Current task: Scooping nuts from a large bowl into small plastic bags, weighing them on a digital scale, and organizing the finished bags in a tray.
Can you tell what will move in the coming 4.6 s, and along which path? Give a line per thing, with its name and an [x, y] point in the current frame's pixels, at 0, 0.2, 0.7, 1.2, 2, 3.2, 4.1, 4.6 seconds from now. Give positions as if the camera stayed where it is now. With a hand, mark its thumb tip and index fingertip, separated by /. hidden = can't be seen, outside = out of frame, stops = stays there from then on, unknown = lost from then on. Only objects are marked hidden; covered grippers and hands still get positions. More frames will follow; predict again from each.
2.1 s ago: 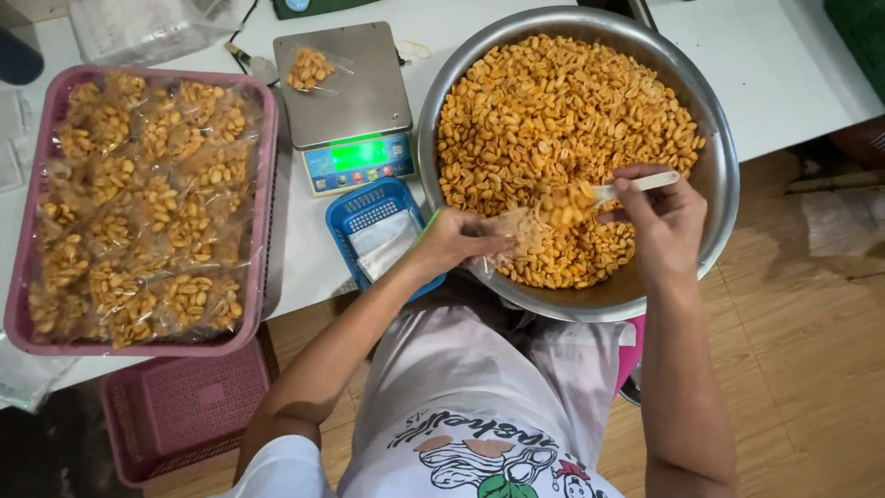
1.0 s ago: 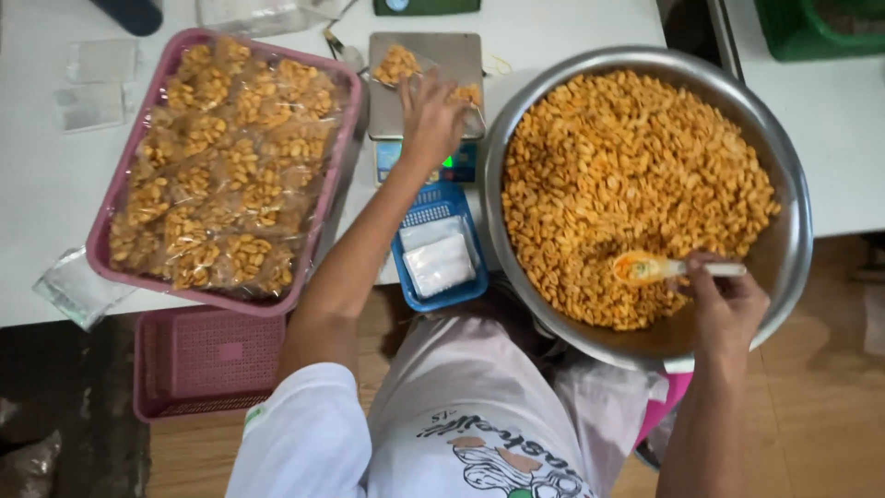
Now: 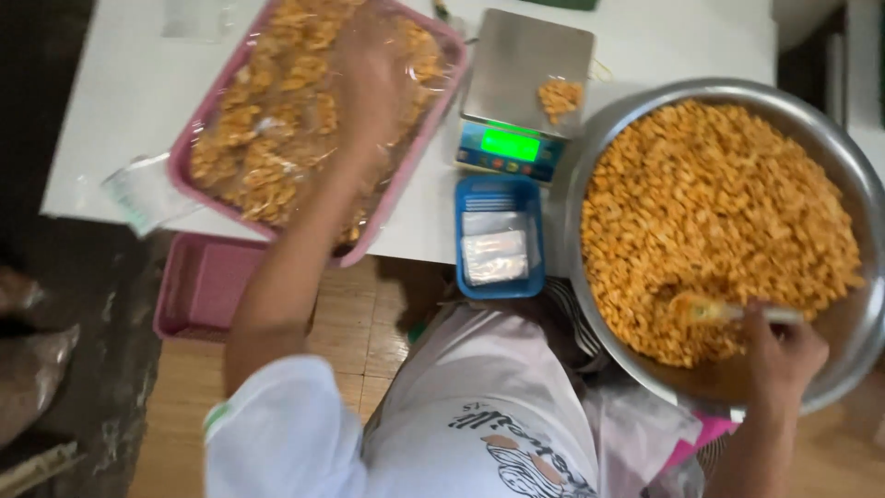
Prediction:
white plastic spoon: [722, 313] [731, 290] [674, 302] [750, 281] [693, 304] [690, 303] [688, 305] [687, 292]
small clear bag of nuts: [559, 100] [559, 100] [559, 100] [559, 100] [559, 100] [665, 306] [212, 162] [213, 158]
small clear bag of nuts: hidden hidden [541, 225] [633, 285] [563, 90] [509, 74] stops
left hand: [385, 69]/[399, 23] [504, 236]/[498, 213] [537, 224]/[551, 213] [643, 291]/[639, 276] [588, 87]/[583, 82] [680, 286]/[685, 290] [309, 154]/[239, 117] [503, 229]/[498, 226]
right hand: [759, 302]/[763, 312] [735, 294]/[747, 288] [674, 298]/[677, 293] [764, 279]/[767, 276] [702, 303]/[702, 294] [694, 305]/[700, 297] [704, 300]/[703, 293] [687, 295]/[689, 292]

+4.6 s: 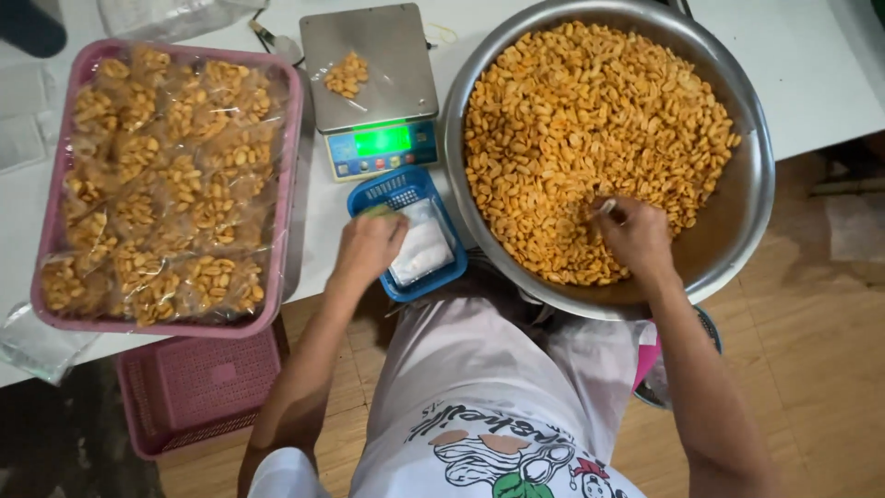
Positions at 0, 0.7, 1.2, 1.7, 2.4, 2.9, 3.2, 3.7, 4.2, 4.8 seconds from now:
white plastic spoon: [597, 213] [620, 194] [641, 189] [592, 233] [651, 203] [658, 199] [672, 200] [634, 225] [589, 234] [648, 209]
small clear bag of nuts: [346, 76] [346, 76] [346, 76] [346, 76] [529, 221] [565, 224] [559, 235] [352, 78] [352, 65] [352, 65]
small clear bag of nuts: [408, 224] [536, 227] [554, 220] [406, 71] [406, 71] [406, 71] [406, 71] [406, 71] [437, 122] [568, 223]
left hand: [410, 224]/[407, 223] [537, 237]/[533, 219] [548, 214]/[550, 218] [386, 100]/[390, 66] [531, 245]/[540, 174] [563, 254]/[574, 197] [555, 230]/[560, 214] [376, 86]/[378, 65] [398, 90]/[417, 90] [560, 254]/[576, 201]
right hand: [598, 216]/[599, 212] [631, 185]/[632, 182] [658, 193]/[648, 185] [608, 226]/[602, 222] [675, 192]/[672, 189] [685, 187]/[682, 184] [698, 191]/[701, 186] [654, 216]/[652, 210] [600, 226]/[599, 222] [677, 210]/[672, 207]

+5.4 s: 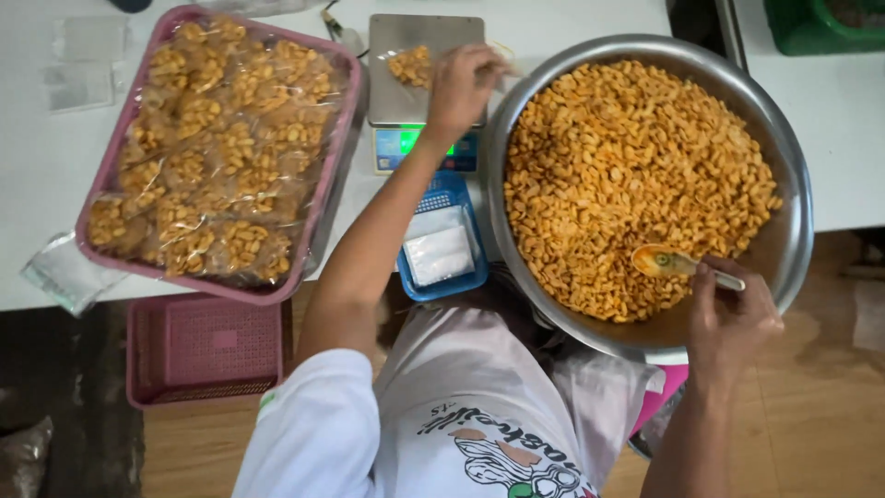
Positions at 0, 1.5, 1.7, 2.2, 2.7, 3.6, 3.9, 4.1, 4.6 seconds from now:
white plastic spoon: [682, 264] [624, 270] [620, 273] [642, 271] [615, 267] [669, 235] [631, 260] [626, 258] [626, 234]
small clear bag of nuts: [411, 65] [586, 259] [591, 260] [567, 294] [91, 222] [106, 228] stops
small clear bag of nuts: [487, 69] [454, 67] stops
small clear bag of nuts: hidden hidden hidden hidden hidden [444, 228] [454, 212] [512, 222] [572, 251]
left hand: [503, 71]/[503, 71] [594, 257]/[610, 252] [600, 247]/[610, 239] [565, 254]/[562, 267] [113, 167]/[119, 182] [442, 240]/[436, 230] [450, 211]/[462, 207] [521, 231]/[524, 230] [583, 259]/[584, 227]
right hand: [710, 264]/[715, 262] [636, 267]/[636, 261] [636, 266]/[635, 261] [634, 264]/[640, 264] [635, 259]/[638, 254] [671, 228]/[670, 229] [626, 260]/[627, 255] [640, 251]/[640, 248] [638, 239]/[631, 233]

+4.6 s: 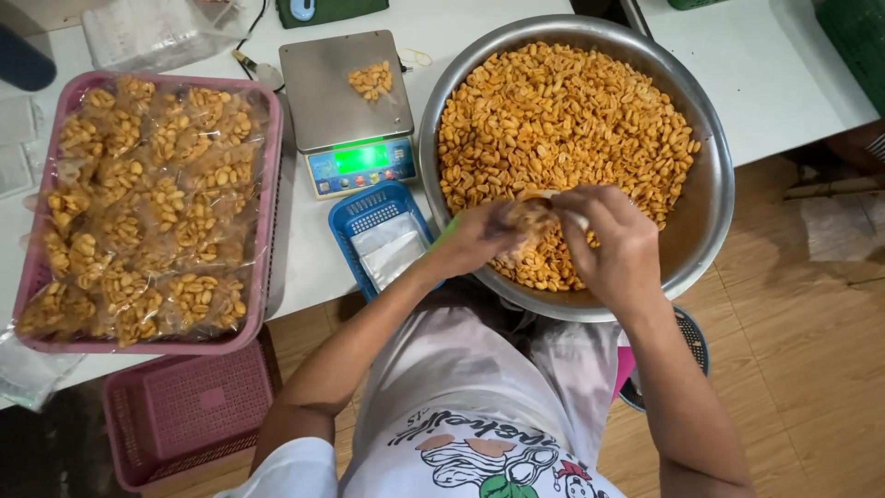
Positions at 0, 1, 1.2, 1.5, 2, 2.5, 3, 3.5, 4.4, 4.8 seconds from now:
white plastic spoon: [553, 206] [573, 238] [567, 240] [563, 241] [615, 222] [559, 236] [575, 197] [599, 192] [582, 223] [559, 232]
small clear bag of nuts: [371, 82] [371, 82] [347, 106] [145, 126] hidden hidden hidden hidden hidden hidden
small clear bag of nuts: [520, 232] [321, 78] [320, 80] [317, 83] [317, 83] [317, 83] [317, 83] [317, 83] [320, 99] [469, 206]
small clear bag of nuts: hidden hidden hidden hidden [397, 240] [444, 223] [495, 237] [531, 234] [377, 88] [377, 88]
left hand: [526, 238]/[523, 208] [373, 98]/[377, 92] [310, 71]/[311, 68] [152, 139]/[136, 121] [398, 248]/[390, 244] [431, 225]/[436, 216] [504, 245]/[496, 231] [527, 230]/[530, 223] [301, 82]/[305, 81] [472, 230]/[467, 184]
right hand: [565, 208]/[557, 204] [580, 231]/[577, 226] [581, 232]/[584, 228] [580, 230]/[581, 227] [631, 213]/[635, 217] [558, 232]/[558, 230] [587, 191]/[585, 188] [615, 191]/[610, 183] [597, 214]/[595, 213] [573, 227]/[570, 222]

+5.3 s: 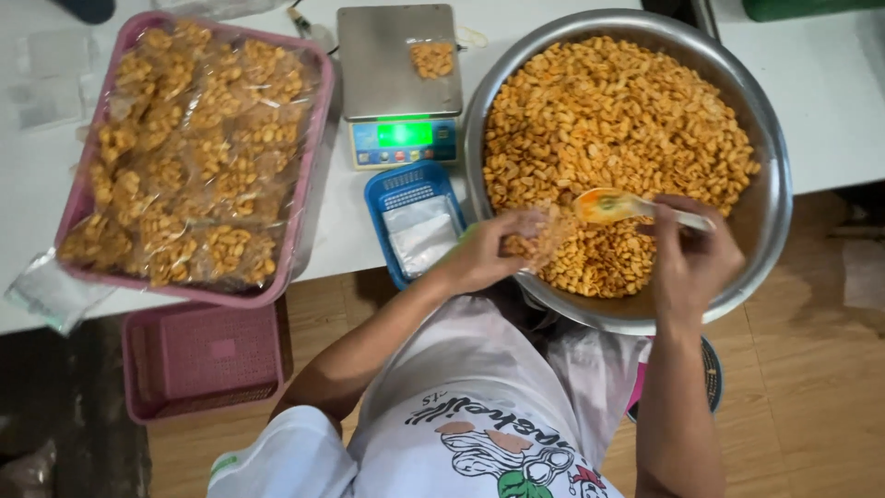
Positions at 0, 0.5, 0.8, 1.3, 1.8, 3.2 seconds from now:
white plastic spoon: [636, 208] [645, 227] [626, 253] [669, 205] [611, 241] [658, 201]
small clear bag of nuts: [542, 235] [499, 241] [192, 206] hidden hidden hidden
small clear bag of nuts: hidden hidden hidden [433, 221] [482, 231] [576, 231]
left hand: [531, 266]/[543, 216] [484, 235]/[489, 235] [221, 193]/[201, 181] [435, 234]/[427, 222] [480, 226]/[489, 217] [568, 257]/[584, 220]
right hand: [657, 206]/[657, 206] [667, 227]/[668, 219] [655, 245]/[657, 238] [689, 211]/[688, 213] [608, 235]/[608, 233] [685, 194]/[685, 194]

